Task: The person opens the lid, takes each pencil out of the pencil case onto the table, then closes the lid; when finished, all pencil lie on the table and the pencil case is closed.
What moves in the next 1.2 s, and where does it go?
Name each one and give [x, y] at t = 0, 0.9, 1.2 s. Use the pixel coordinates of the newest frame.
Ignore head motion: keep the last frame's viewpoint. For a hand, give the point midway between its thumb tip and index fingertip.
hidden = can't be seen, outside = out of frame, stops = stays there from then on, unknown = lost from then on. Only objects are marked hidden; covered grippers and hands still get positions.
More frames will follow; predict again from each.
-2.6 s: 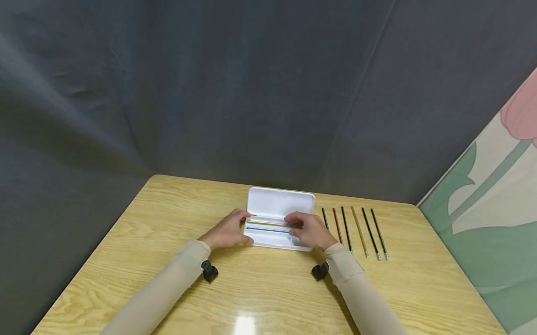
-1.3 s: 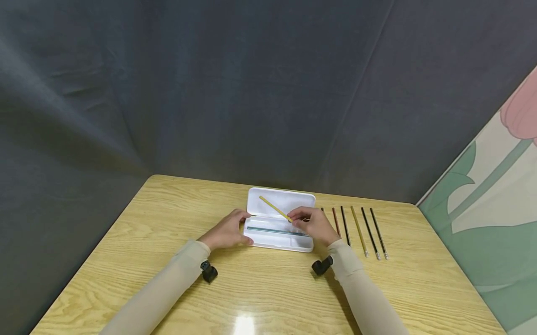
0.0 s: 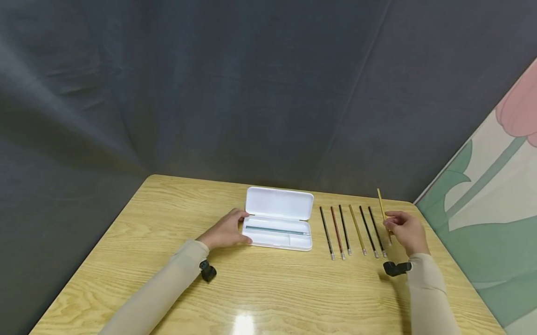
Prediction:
yellow pencil: [384, 217] [383, 230] [384, 234]
right hand: [392, 217] [392, 234] [382, 210]

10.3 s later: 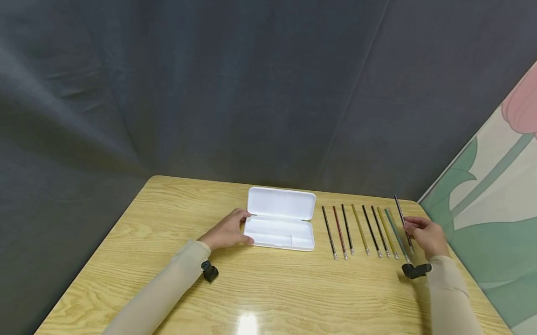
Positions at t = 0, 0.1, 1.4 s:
dark pencil: [404, 224] [407, 229] [406, 236]

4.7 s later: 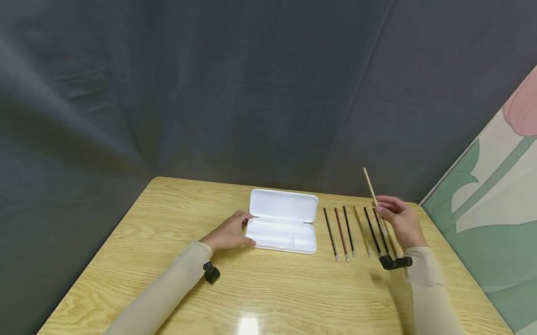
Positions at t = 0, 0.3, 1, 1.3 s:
yellow pencil: [375, 201] [419, 220] [418, 239] [418, 239]
right hand: [382, 203] [423, 221] [429, 242] [429, 240]

